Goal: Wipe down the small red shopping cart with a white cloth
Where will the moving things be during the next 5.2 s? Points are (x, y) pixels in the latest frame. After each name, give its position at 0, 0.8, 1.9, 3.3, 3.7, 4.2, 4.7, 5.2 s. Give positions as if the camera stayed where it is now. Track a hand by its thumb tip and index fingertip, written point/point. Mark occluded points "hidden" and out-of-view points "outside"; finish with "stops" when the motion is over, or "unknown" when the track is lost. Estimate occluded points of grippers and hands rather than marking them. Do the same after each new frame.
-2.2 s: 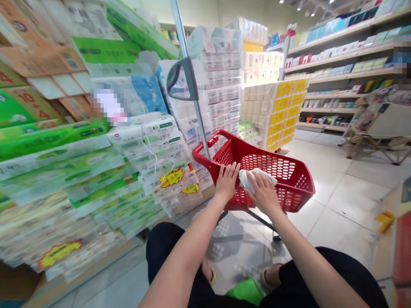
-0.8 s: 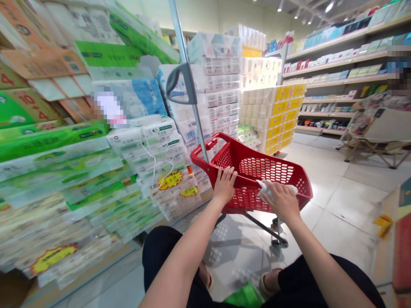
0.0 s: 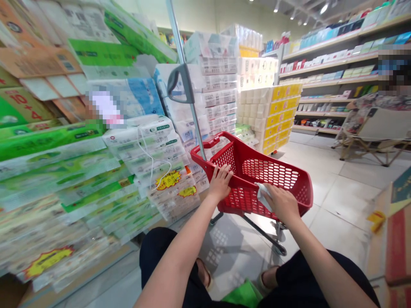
small red shopping cart: (253, 180) (258, 178) (253, 182) (244, 185) (242, 181) (240, 174) (240, 174) (237, 169)
white cloth: (266, 196) (253, 196) (274, 216) (246, 228) (227, 216) (226, 201) (227, 195) (237, 178)
left hand: (229, 186)/(233, 174) (247, 184)/(243, 171) (234, 183)/(234, 172) (219, 183)/(224, 173) (218, 175)/(217, 169) (211, 182)/(211, 174) (206, 180)/(208, 171) (201, 178)/(204, 169)
right hand: (264, 192)/(265, 187) (259, 200)/(254, 186) (277, 217)/(269, 204) (251, 228)/(248, 219) (235, 219)/(231, 208) (232, 201)/(226, 194) (232, 197)/(226, 191) (237, 175)/(238, 173)

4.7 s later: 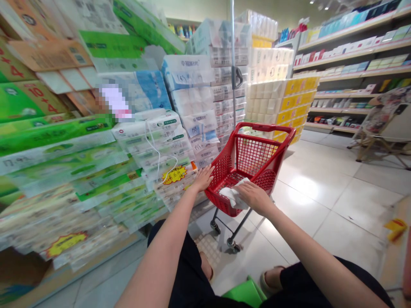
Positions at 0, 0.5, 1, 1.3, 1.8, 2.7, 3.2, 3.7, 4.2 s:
small red shopping cart: (247, 173) (244, 167) (244, 157) (243, 154) (244, 157) (246, 165) stops
white cloth: (234, 193) (245, 176) (233, 173) (230, 172) (230, 174) (256, 162) (258, 161) (256, 162) (229, 177)
left hand: (212, 177)/(214, 168) (207, 175)/(210, 166) (206, 167)/(210, 160) (205, 165)/(209, 157) (221, 183)/(218, 181) (219, 184)/(217, 184) (220, 185)/(217, 184) (219, 185)/(217, 185) (216, 188)/(218, 184)
right hand: (238, 196)/(233, 190) (244, 173)/(245, 172) (235, 175)/(235, 171) (233, 173)/(234, 170) (229, 174)/(232, 173) (256, 170)/(248, 161) (255, 171)/(250, 161) (255, 173)/(249, 162) (229, 191)/(222, 178)

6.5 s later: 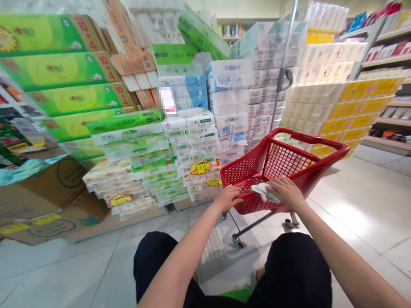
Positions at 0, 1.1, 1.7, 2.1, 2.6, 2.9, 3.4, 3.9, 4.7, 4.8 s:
small red shopping cart: (276, 175) (287, 182) (288, 176) (288, 172) (281, 168) (283, 172) stops
white cloth: (265, 192) (303, 184) (270, 183) (289, 178) (252, 182) (282, 180) (265, 183) (274, 183) (280, 184) (280, 183)
left hand: (244, 202)/(241, 200) (244, 187)/(246, 182) (249, 186)/(252, 180) (245, 188)/(243, 186) (244, 187)/(241, 185) (249, 191)/(246, 186) (252, 192)/(250, 188) (261, 197)/(258, 191) (260, 198)/(253, 190) (262, 198)/(254, 191)
right hand: (269, 189)/(267, 186) (308, 183)/(304, 176) (276, 185)/(269, 176) (293, 179)/(287, 170) (257, 182)/(250, 174) (286, 182)/(282, 173) (267, 187)/(262, 177) (275, 186)/(270, 178) (280, 187)/(276, 179) (280, 187)/(276, 179)

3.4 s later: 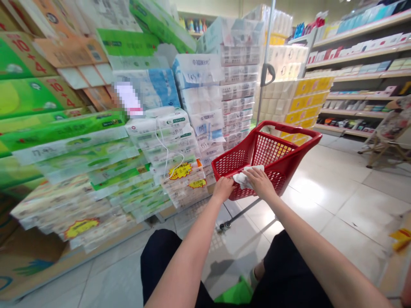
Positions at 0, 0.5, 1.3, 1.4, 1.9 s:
white cloth: (247, 176) (255, 175) (260, 175) stops
left hand: (236, 187)/(234, 183) (245, 190)/(242, 185) (244, 191)/(237, 185) (246, 191)/(238, 185) (248, 193)/(240, 186)
right hand: (249, 179)/(244, 171) (256, 178)/(251, 171) (261, 178)/(256, 170) (260, 178)/(256, 171) (265, 177)/(259, 170)

